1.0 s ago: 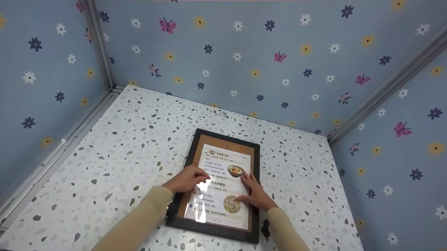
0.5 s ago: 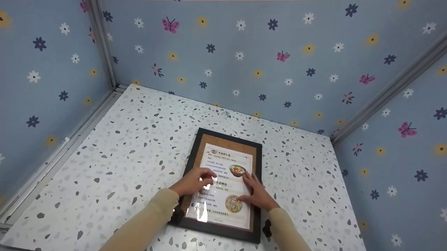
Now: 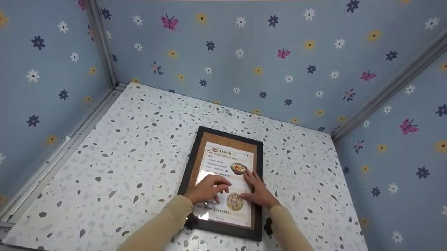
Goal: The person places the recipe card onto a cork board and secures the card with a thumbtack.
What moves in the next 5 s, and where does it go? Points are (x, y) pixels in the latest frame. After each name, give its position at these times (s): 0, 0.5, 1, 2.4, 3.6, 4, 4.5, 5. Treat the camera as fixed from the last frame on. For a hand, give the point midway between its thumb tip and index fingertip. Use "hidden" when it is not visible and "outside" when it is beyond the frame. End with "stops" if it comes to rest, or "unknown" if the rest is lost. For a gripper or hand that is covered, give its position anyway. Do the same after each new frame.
left hand: (224, 183) (237, 199) (221, 219) (215, 241) (242, 208) stops

